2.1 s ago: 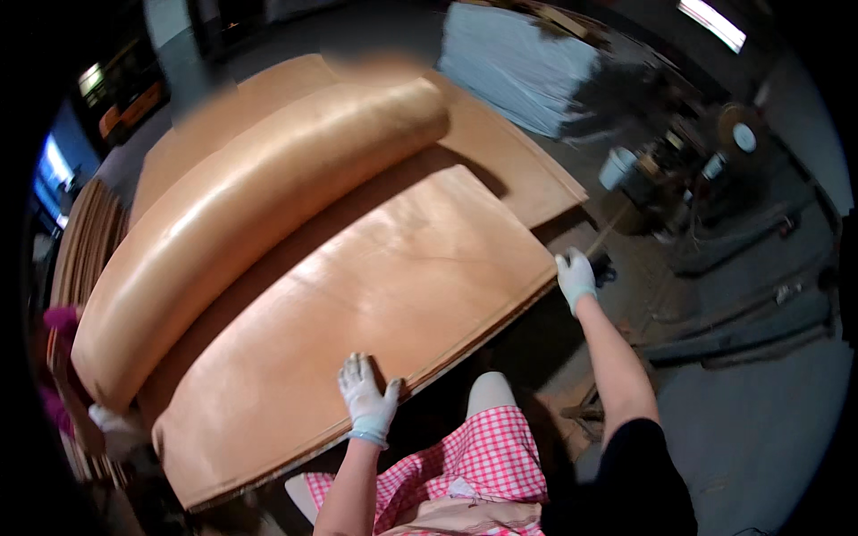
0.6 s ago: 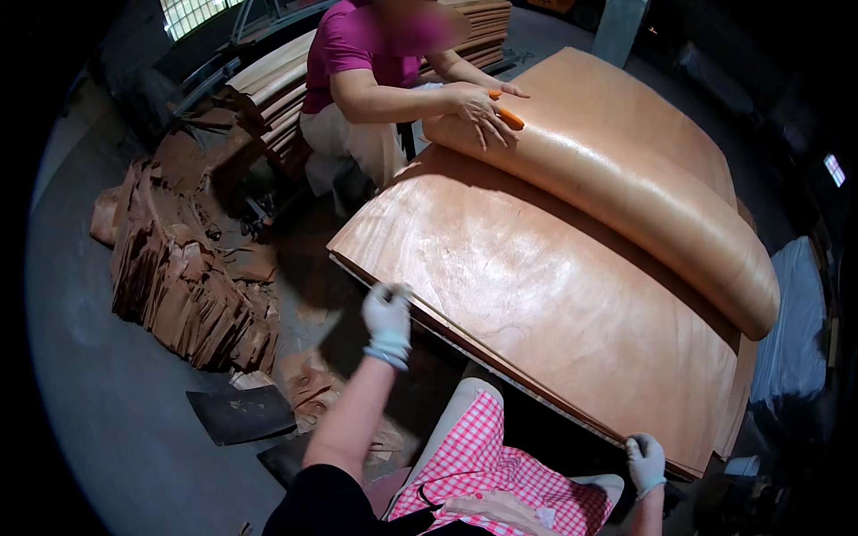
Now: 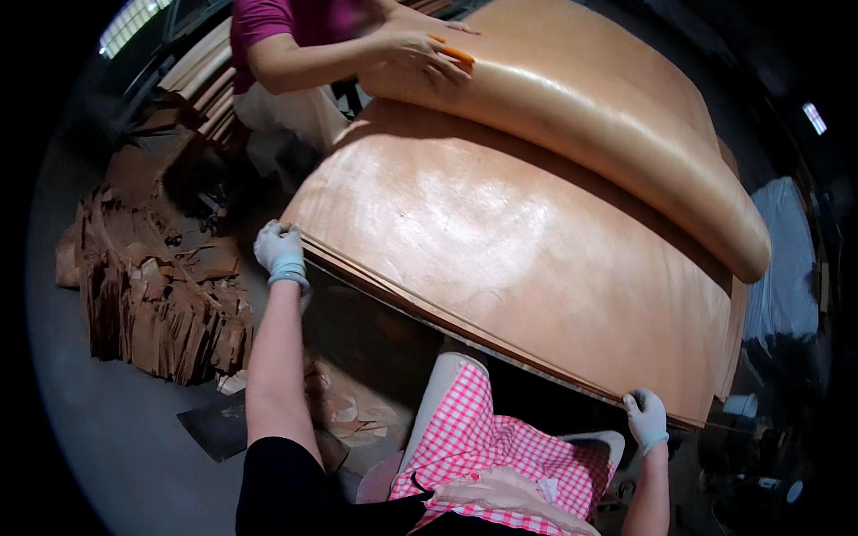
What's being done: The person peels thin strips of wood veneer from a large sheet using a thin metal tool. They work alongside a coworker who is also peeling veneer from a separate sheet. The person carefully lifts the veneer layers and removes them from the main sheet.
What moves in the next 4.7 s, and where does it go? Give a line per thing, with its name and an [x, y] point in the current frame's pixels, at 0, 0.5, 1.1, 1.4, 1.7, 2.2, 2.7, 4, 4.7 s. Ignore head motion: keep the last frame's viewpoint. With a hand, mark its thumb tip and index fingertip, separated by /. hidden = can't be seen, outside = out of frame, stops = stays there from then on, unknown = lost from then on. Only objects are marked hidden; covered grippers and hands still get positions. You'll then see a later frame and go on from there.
thin tan veneer tape strip: [456, 326] [486, 339] [655, 408] [640, 403] [644, 407] [706, 435] [548, 374] [657, 411] [711, 445]
left hand: [296, 228]/[288, 230] [283, 228]/[249, 221] [593, 379]/[602, 333] [579, 373]/[590, 325] [574, 374]/[586, 326] [620, 430]/[625, 413] [476, 334]/[476, 333] [594, 378]/[604, 330] [584, 378]/[593, 332]
right hand: [625, 399]/[630, 398] [624, 395]/[630, 399] [613, 391]/[615, 389] [677, 419]/[675, 414] [683, 423]/[684, 422] [640, 430]/[640, 427] [603, 411]/[606, 401] [617, 393]/[621, 395] [688, 428]/[689, 431]

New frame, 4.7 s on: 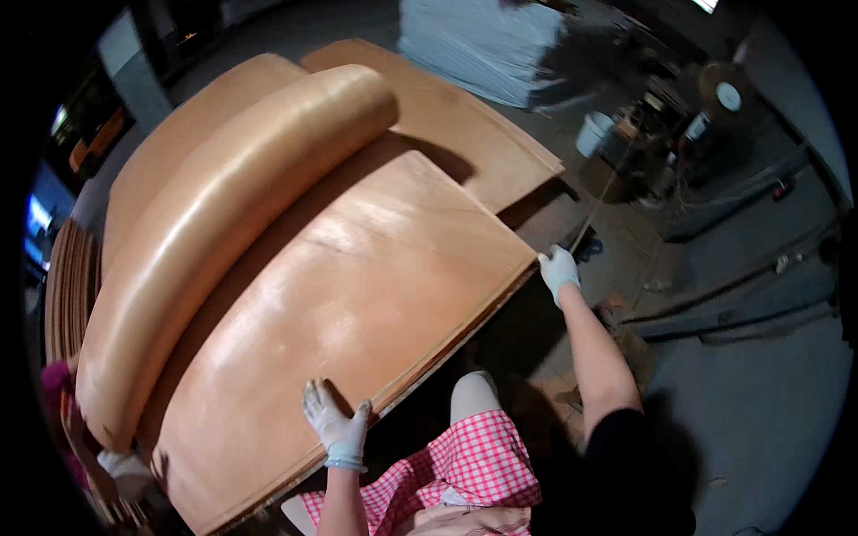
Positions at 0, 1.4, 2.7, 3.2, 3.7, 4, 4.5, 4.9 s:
thin tan veneer tape strip: [585, 228] [292, 489] [282, 469] [445, 336] [444, 337] [597, 211] [476, 350] [325, 456]
left hand: [365, 404]/[318, 379] [226, 520]/[227, 524] [207, 513]/[198, 527] [349, 404]/[301, 385] [336, 422]/[290, 397] [340, 420]/[294, 394] [405, 446]/[388, 435] [308, 469]/[307, 471]
right hand: [540, 257]/[549, 252] [426, 395]/[431, 389] [389, 389]/[408, 375] [369, 401]/[385, 386] [523, 259]/[524, 255] [542, 249]/[549, 246] [401, 439]/[403, 431] [343, 457]/[341, 437]

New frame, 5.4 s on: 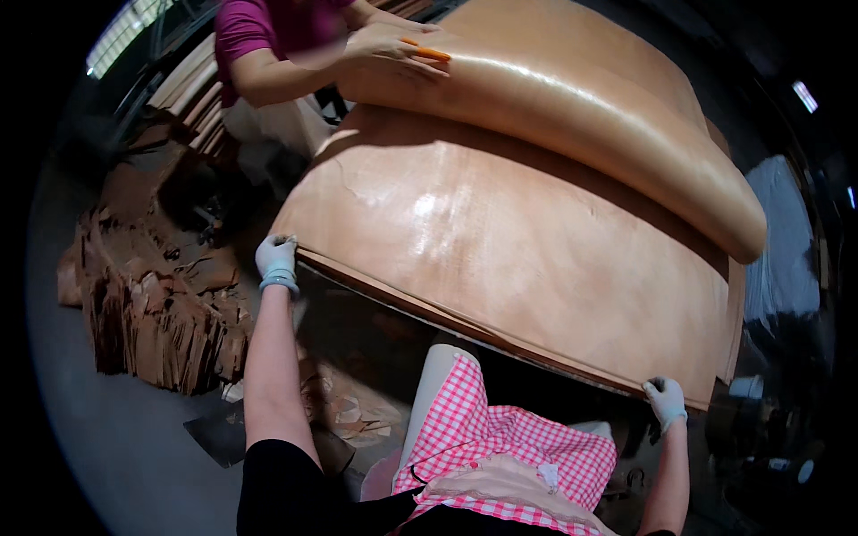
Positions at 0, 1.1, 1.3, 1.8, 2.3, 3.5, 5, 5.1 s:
thin tan veneer tape strip: [463, 323] [632, 380] [643, 387] [707, 413] [651, 413] [525, 349] [699, 418] [694, 423]
left hand: [284, 242]/[277, 244] [574, 357]/[577, 307] [567, 358]/[571, 309] [595, 377]/[595, 358] [562, 389]/[558, 388] [417, 263]/[391, 231] [606, 419]/[610, 400] [602, 422]/[606, 406]
right hand: [642, 381]/[644, 381] [664, 391]/[660, 386] [688, 398]/[687, 396] [672, 398]/[671, 397] [582, 405]/[587, 383] [602, 371]/[611, 374] [612, 414]/[610, 409] [602, 420]/[600, 414]

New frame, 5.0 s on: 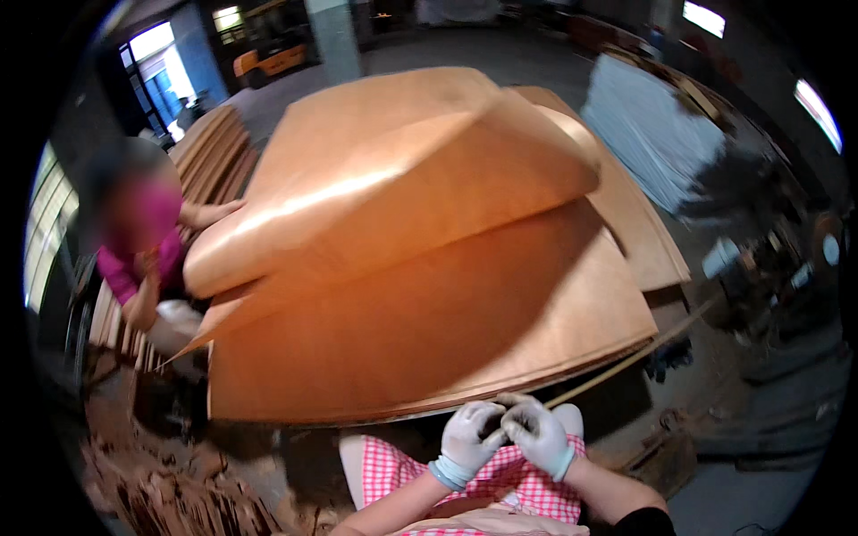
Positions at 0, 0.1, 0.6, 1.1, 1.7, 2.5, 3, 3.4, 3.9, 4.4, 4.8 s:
thin tan veneer tape strip: [623, 364] [611, 377] [400, 411] [348, 414] [457, 399] [571, 367] [639, 345] [450, 421] [357, 411] [406, 405] [583, 357]
left hand: [506, 430]/[498, 413] [497, 437]/[491, 421] [318, 415]/[313, 417] [235, 407]/[232, 411] [356, 386]/[332, 367] [461, 392]/[439, 355] [521, 413]/[514, 398] [417, 425]/[415, 425] [230, 408]/[226, 411] [261, 394]/[243, 385] [477, 386]/[446, 347]
right hand: [506, 424]/[506, 419] [489, 437]/[487, 431] [514, 395]/[516, 390] [523, 381]/[533, 374] [516, 383]/[534, 380] [642, 337]/[645, 334] [561, 392]/[562, 388] [474, 427]/[475, 405] [558, 366]/[568, 362] [529, 378]/[542, 378] [529, 377]/[534, 375]

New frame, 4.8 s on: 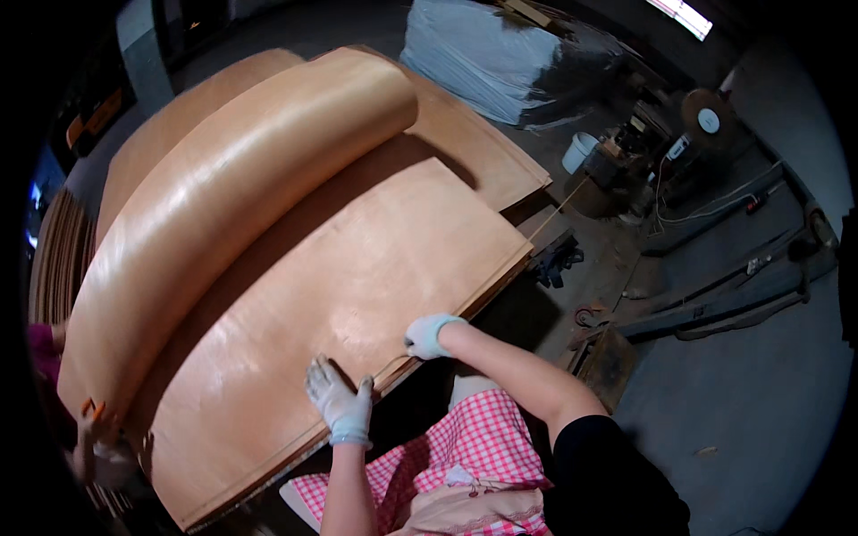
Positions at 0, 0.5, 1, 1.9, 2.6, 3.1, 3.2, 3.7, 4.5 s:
thin tan veneer tape strip: [463, 306] [458, 317] [542, 247] [286, 462] [342, 405] [426, 337] [449, 314] [570, 222] [352, 429]
left hand: [368, 380]/[318, 356] [351, 397]/[306, 368] [386, 397]/[363, 386] [202, 506]/[203, 509] [207, 473]/[187, 474] [372, 377]/[331, 350] [370, 380]/[329, 352] [372, 380]/[342, 363] [326, 447]/[324, 448]
right hand: [416, 349]/[421, 342] [525, 252]/[527, 248] [482, 306]/[486, 300] [432, 333]/[435, 329] [428, 338]/[445, 325] [468, 301]/[467, 297] [503, 271]/[500, 268] [513, 261]/[518, 258] [378, 419]/[374, 401]

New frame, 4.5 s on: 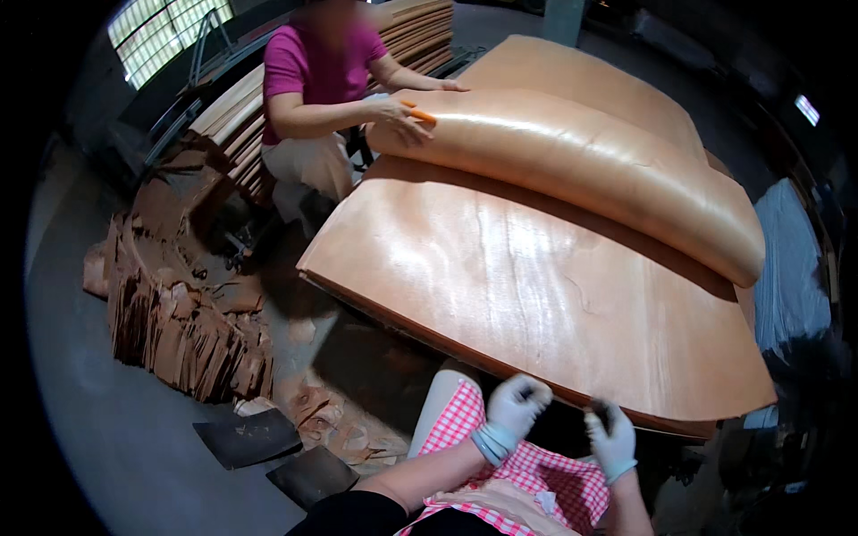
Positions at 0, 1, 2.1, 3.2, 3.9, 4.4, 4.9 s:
thin tan veneer tape strip: [571, 405] [525, 377] [729, 451] [483, 348] [534, 376] [627, 411] [650, 421]
left hand: [541, 392]/[539, 391] [404, 282]/[388, 258] [582, 394]/[585, 354] [337, 267]/[333, 268] [442, 297]/[429, 266] [570, 386]/[570, 337] [560, 384]/[563, 335]
right hand: [593, 420]/[598, 407] [622, 410]/[631, 413] [702, 437]/[702, 439] [650, 416]/[653, 414] [616, 405]/[621, 413] [663, 427]/[659, 424] [691, 435]/[690, 430]

